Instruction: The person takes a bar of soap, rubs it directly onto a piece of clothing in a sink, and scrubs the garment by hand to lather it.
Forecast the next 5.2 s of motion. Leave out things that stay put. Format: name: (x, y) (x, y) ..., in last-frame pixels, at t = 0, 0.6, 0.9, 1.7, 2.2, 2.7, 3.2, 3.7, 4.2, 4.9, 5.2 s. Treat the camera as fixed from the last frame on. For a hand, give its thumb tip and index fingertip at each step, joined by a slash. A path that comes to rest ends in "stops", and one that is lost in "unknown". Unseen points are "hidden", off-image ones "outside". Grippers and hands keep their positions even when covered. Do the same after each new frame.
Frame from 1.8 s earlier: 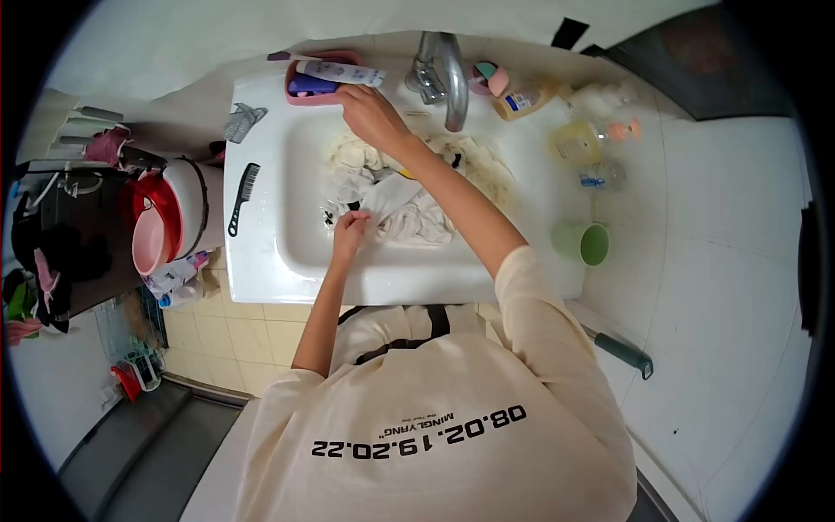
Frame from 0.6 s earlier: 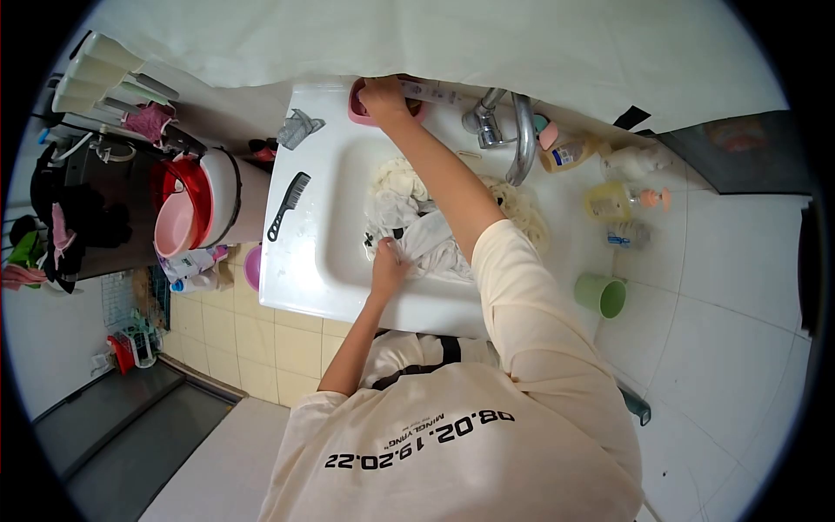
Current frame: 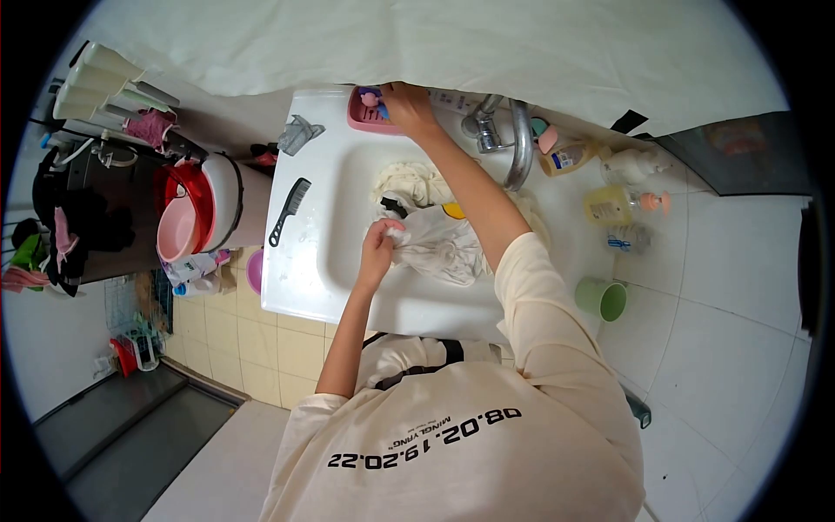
purple soap bar: (370, 98) (401, 124) (406, 139) (429, 175) (528, 295) (488, 262) (464, 270) (462, 264) stops
white garment with yellow and black print: (434, 240) (433, 242) (436, 242) (433, 241) (451, 236) (443, 241) (444, 237) (444, 234) (438, 238) (432, 239) (431, 239)
white and lilac tube: (446, 99) (430, 94) stops
small pink soap piece: (369, 99) (391, 108) (405, 111) (387, 98) stops
left hand: (389, 243)/(398, 226) (393, 226)/(400, 221) (401, 228)/(404, 225) (404, 243)/(400, 232) (412, 256)/(407, 236) (433, 283)/(424, 257) (441, 285)/(443, 258) (454, 272)/(443, 258) (431, 281)/(429, 270) (419, 359)/(422, 354) (381, 363)/(381, 358)
right hand: (391, 104)/(388, 88) (408, 110)/(413, 103) (402, 128)/(390, 118) (424, 171)/(410, 162) (521, 290)/(517, 270) (483, 271)/(497, 247) (464, 281)/(467, 262) (450, 287)/(460, 250) (448, 276)/(450, 252) (450, 271)/(453, 252) (450, 270)/(452, 251)

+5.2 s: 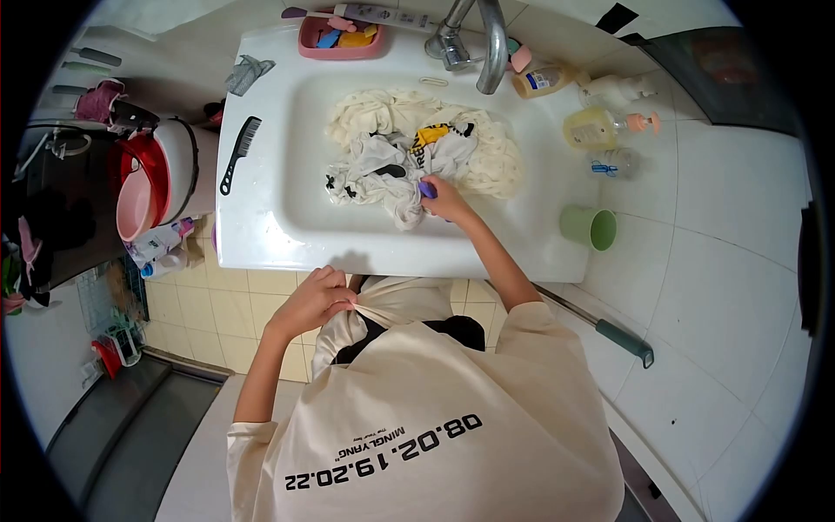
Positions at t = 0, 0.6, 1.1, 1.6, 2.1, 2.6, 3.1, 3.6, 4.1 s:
purple soap bar: (428, 189) (423, 191) (431, 193) (448, 189) (456, 183) (446, 182) (438, 181) (425, 184) (414, 196)
left hand: (351, 308)/(351, 303) (387, 291)/(388, 285) (413, 211)/(399, 190) (372, 181)/(373, 184) (358, 166)/(356, 161) (384, 195)/(401, 159) (363, 171)/(373, 170) (369, 176)/(386, 154) (358, 179)/(371, 159)
right hand: (421, 201)/(421, 181) (420, 201)/(419, 182) (431, 205)/(439, 178) (454, 192)/(449, 175) (452, 195)/(462, 173) (430, 172)/(439, 153) (440, 189)/(444, 169) (414, 199)/(409, 173) (405, 206)/(407, 191)

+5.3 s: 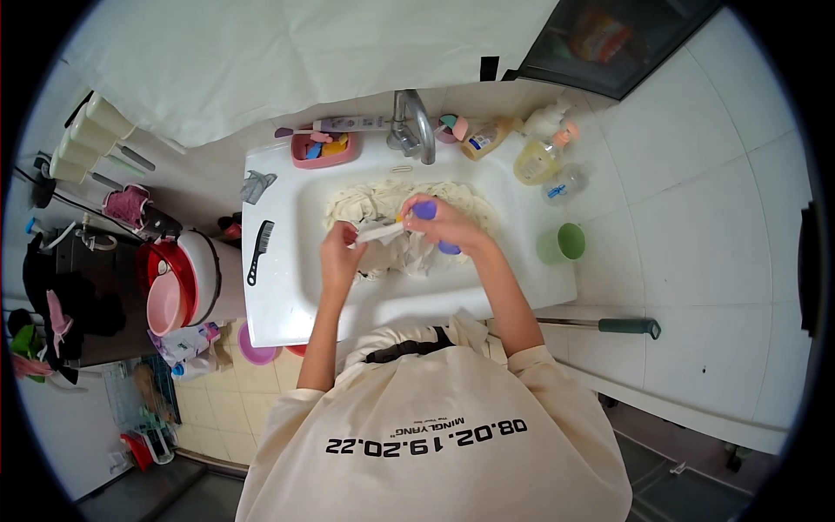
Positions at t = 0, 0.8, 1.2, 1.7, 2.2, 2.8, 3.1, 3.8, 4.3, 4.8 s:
purple soap bar: (433, 222) (434, 218) (422, 237) (416, 260) (384, 281) (429, 260) (431, 256) (429, 243) (401, 214) (380, 239)
white garment with yellow and black print: (391, 243) (395, 239) (387, 240) (383, 242) (385, 235) (378, 234) (382, 229) (382, 234) (378, 248) (370, 243)
left hand: (362, 242)/(352, 230) (370, 231)/(359, 220) (351, 230)/(379, 234) (348, 243)/(364, 234) (370, 229)/(371, 212) (389, 227)/(385, 207) (397, 217)/(398, 212) (398, 225)/(401, 214) (373, 227)/(391, 221) (388, 231)/(393, 221)
right hand: (406, 226)/(407, 220) (413, 229)/(407, 201) (421, 260)/(404, 242) (415, 280)/(398, 266) (390, 300)/(374, 290) (430, 271)/(436, 253) (438, 262)/(440, 248) (424, 256)/(435, 261) (393, 226)/(404, 197) (380, 244)/(387, 216)

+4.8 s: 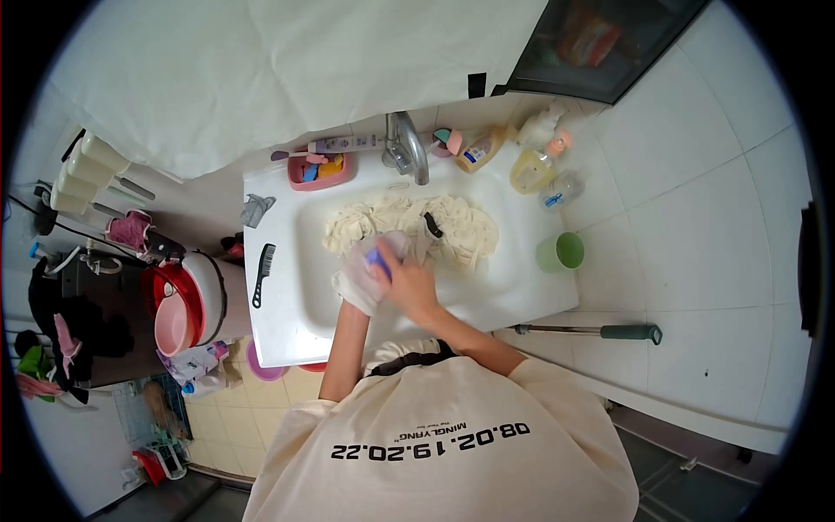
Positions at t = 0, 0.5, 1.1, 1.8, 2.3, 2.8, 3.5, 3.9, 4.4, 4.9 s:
purple soap bar: (378, 261) (374, 291) (391, 253) (385, 257) (386, 261) (375, 286) (391, 257) (385, 257) (391, 247) (393, 247)
left hand: (386, 252)/(391, 242) (370, 248)/(384, 239) (360, 253)/(379, 242) (355, 252)/(376, 244) (371, 248)/(385, 240) (375, 250)/(388, 244) (384, 256)/(389, 248) (386, 255)/(392, 245) (386, 253)/(394, 251) (392, 255)/(398, 247)
right hand: (379, 266)/(384, 238) (373, 285)/(376, 256) (380, 256)/(387, 234) (375, 258)/(384, 234) (374, 268)/(383, 244) (373, 280)/(380, 253) (384, 256)/(395, 233) (377, 259)/(387, 236) (381, 251)/(392, 231) (383, 249)/(395, 229)

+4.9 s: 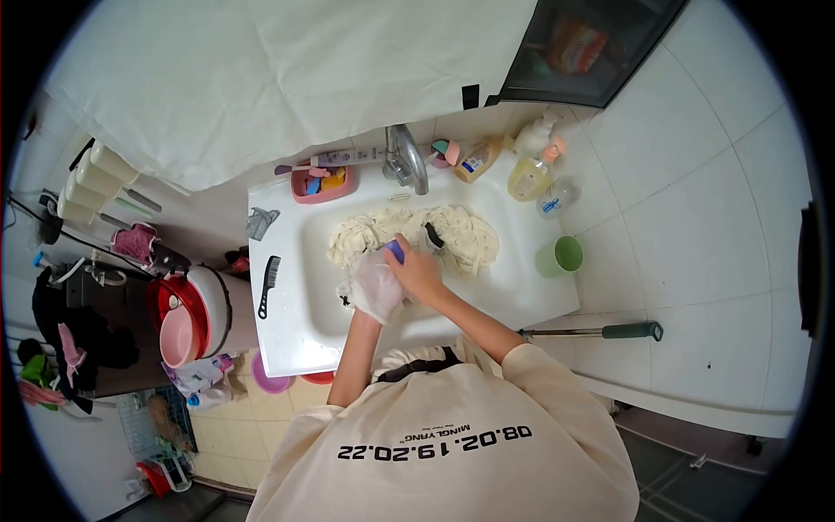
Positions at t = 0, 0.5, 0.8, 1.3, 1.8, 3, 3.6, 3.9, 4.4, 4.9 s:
purple soap bar: (395, 251) (391, 261) (428, 271) (444, 281) stops
left hand: (395, 263)/(400, 256) (391, 265)/(396, 262) (386, 263)/(397, 257) (380, 278)/(388, 270) (365, 277)/(377, 274) (363, 247)/(379, 266) (369, 247)/(381, 258) (369, 243)/(383, 258) (389, 268)/(387, 274) (377, 267)/(379, 276)
right hand: (386, 258)/(397, 239) (388, 265)/(400, 245) (424, 281)/(436, 267) (422, 248)/(413, 245) (411, 254)/(415, 260) (380, 254)/(391, 272) (382, 256)/(394, 270) (382, 253)/(392, 272) (398, 253)/(383, 223) (397, 291)/(387, 277)

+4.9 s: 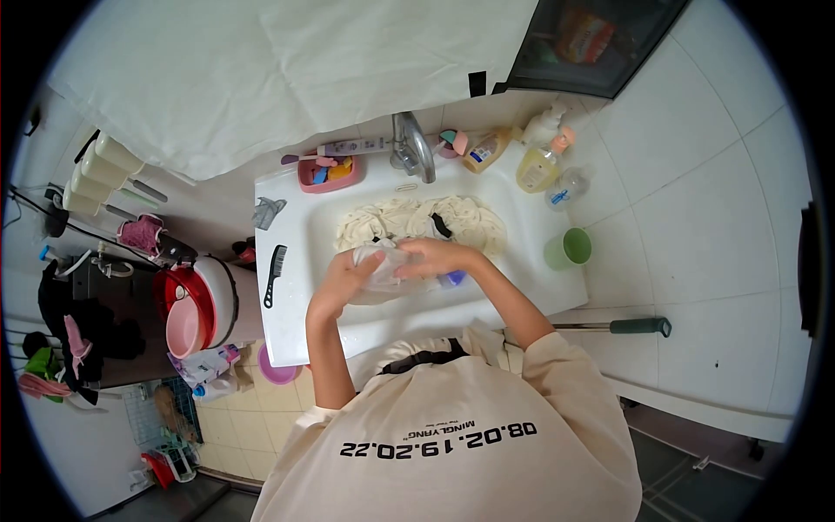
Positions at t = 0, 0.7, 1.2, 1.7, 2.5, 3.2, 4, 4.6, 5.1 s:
white garment with yellow and black print: (389, 269) (392, 244) (385, 246) (389, 269) (400, 269) (395, 252) (395, 268) (403, 270) (395, 251)
left hand: (382, 255)/(384, 264) (365, 235)/(373, 227) (352, 215)/(366, 219) (379, 231)/(391, 239) (374, 233)/(395, 256) (365, 235)/(388, 253) (373, 234)/(391, 251) (389, 235)/(411, 257) (373, 232)/(391, 256)
right hand: (403, 280)/(393, 266) (410, 218)/(400, 200) (392, 235)/(389, 237) (383, 243)/(399, 255) (389, 237)/(401, 256) (383, 257)/(396, 266) (382, 239)/(398, 257) (400, 242)/(416, 260) (384, 253)/(399, 270)

